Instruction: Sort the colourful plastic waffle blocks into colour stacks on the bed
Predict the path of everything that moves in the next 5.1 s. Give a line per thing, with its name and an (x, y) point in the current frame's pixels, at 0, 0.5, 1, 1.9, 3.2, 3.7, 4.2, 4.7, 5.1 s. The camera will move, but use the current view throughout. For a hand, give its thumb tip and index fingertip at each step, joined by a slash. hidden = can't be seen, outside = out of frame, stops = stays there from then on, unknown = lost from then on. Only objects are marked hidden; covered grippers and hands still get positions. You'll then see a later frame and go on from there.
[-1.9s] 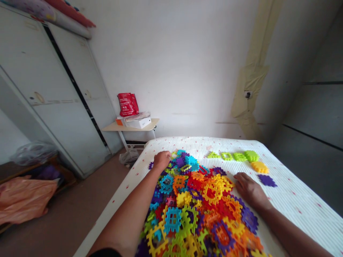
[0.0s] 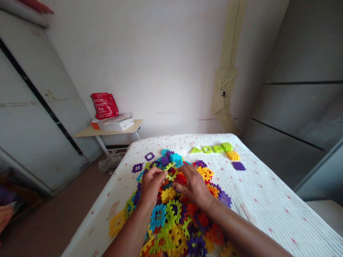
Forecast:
lime green square frame block: (171, 171) (174, 171) (217, 148) stops
lime green triangle block: hidden hidden hidden hidden hidden (151, 165) (153, 167) (157, 170) (169, 184)
left hand: (167, 171)/(164, 175) (169, 171)/(166, 173) (158, 169)/(157, 169) (154, 166)/(152, 167) (149, 169)/(147, 163) (148, 170)/(149, 170) (150, 170)/(145, 172) (156, 176)/(155, 169) (167, 186)/(166, 184)
right hand: (174, 184)/(176, 172) (179, 180)/(178, 169) (208, 152)/(211, 151) (207, 152)/(210, 152) (214, 171)/(213, 172) (214, 170)/(215, 175) (214, 170)/(216, 176) (214, 171)/(216, 176) (216, 169)/(215, 170)

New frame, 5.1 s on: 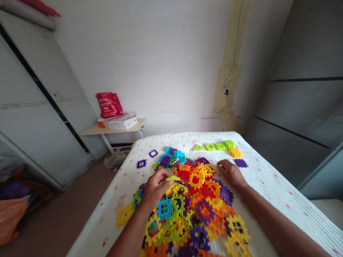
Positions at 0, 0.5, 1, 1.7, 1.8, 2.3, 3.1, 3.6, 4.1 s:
lime green triangle block: (173, 178) (181, 190) (189, 173) (198, 147) stops
left hand: (171, 180)/(170, 178) (176, 185)/(178, 187) (170, 180)/(170, 173) (128, 188)/(126, 185) (127, 188)/(126, 185) (127, 188)/(126, 186) (129, 187)/(129, 186) (154, 172)/(154, 166) (162, 166)/(163, 158)
right hand: (219, 165)/(217, 166) (194, 186)/(192, 183) (200, 172)/(197, 171) (203, 147)/(201, 147) (203, 147)/(201, 147) (204, 146)/(202, 146) (203, 147)/(202, 147) (206, 161)/(204, 162) (214, 167)/(213, 169)

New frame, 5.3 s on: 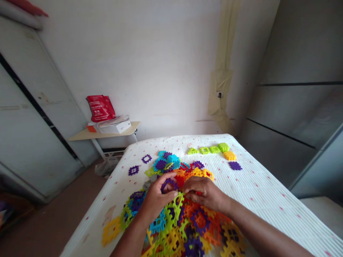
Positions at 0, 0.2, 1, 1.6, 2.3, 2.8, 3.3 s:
lime green open waffle block: (181, 196) (181, 198) (211, 164) (203, 149) hidden hidden hidden
left hand: (177, 192)/(176, 175) (177, 191)/(177, 178) (172, 213)/(178, 203) (140, 210)/(143, 204) stops
right hand: (187, 196)/(183, 196) (188, 199)/(186, 202) (218, 167)/(215, 165) (207, 151)/(204, 150) (198, 150)/(195, 150) stops

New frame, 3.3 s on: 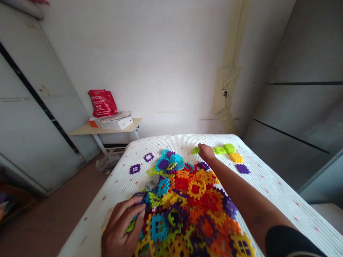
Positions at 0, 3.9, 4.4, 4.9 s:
solid purple waffle block: (163, 164) (243, 167) (240, 166) (245, 168)
right hand: (201, 151)/(199, 148) (242, 171)/(247, 168) (236, 164)/(240, 158) (219, 169)/(217, 171)

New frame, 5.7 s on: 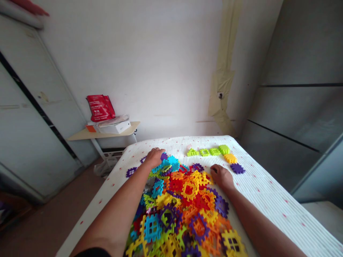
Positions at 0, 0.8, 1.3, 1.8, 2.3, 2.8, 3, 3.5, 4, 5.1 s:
solid purple waffle block: (163, 156) (166, 190) (172, 195) (174, 195) (219, 159) (237, 165) (238, 165) (236, 166) (236, 166) (239, 168)
left hand: (159, 160)/(165, 153) (165, 198)/(162, 184) (169, 205)/(169, 190) (171, 207)/(174, 195) (169, 201)/(164, 189) (169, 201)/(167, 189) (169, 201)/(167, 189) (166, 204)/(167, 190) (165, 204)/(168, 190) (128, 179)/(132, 173)
right hand: (213, 170)/(210, 171) (205, 172)/(203, 174) (174, 203)/(175, 192) (174, 209)/(175, 195) (218, 166)/(222, 158) (235, 168)/(242, 166) (235, 168)/(242, 166) (233, 169)/(240, 166) (234, 169)/(241, 167) (216, 173)/(214, 174)

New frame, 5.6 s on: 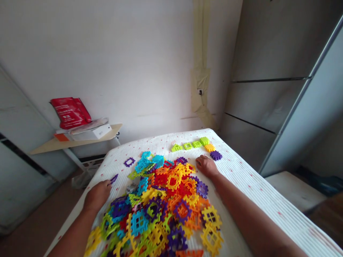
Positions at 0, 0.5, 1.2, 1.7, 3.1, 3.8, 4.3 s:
purple four-pane window block: (113, 179) (127, 182) (143, 190) (147, 192) (208, 160) stops
left hand: (111, 184)/(113, 184) (120, 186)/(119, 182) (139, 196)/(139, 196) (146, 198)/(143, 197) (143, 200)/(145, 196) (143, 199)/(145, 192) (143, 200)/(142, 202)
right hand: (198, 162)/(198, 165) (199, 163)/(198, 164) (171, 177)/(171, 174) (145, 206)/(150, 187) (207, 163)/(208, 164) (203, 167)/(203, 170) (204, 168)/(203, 171)

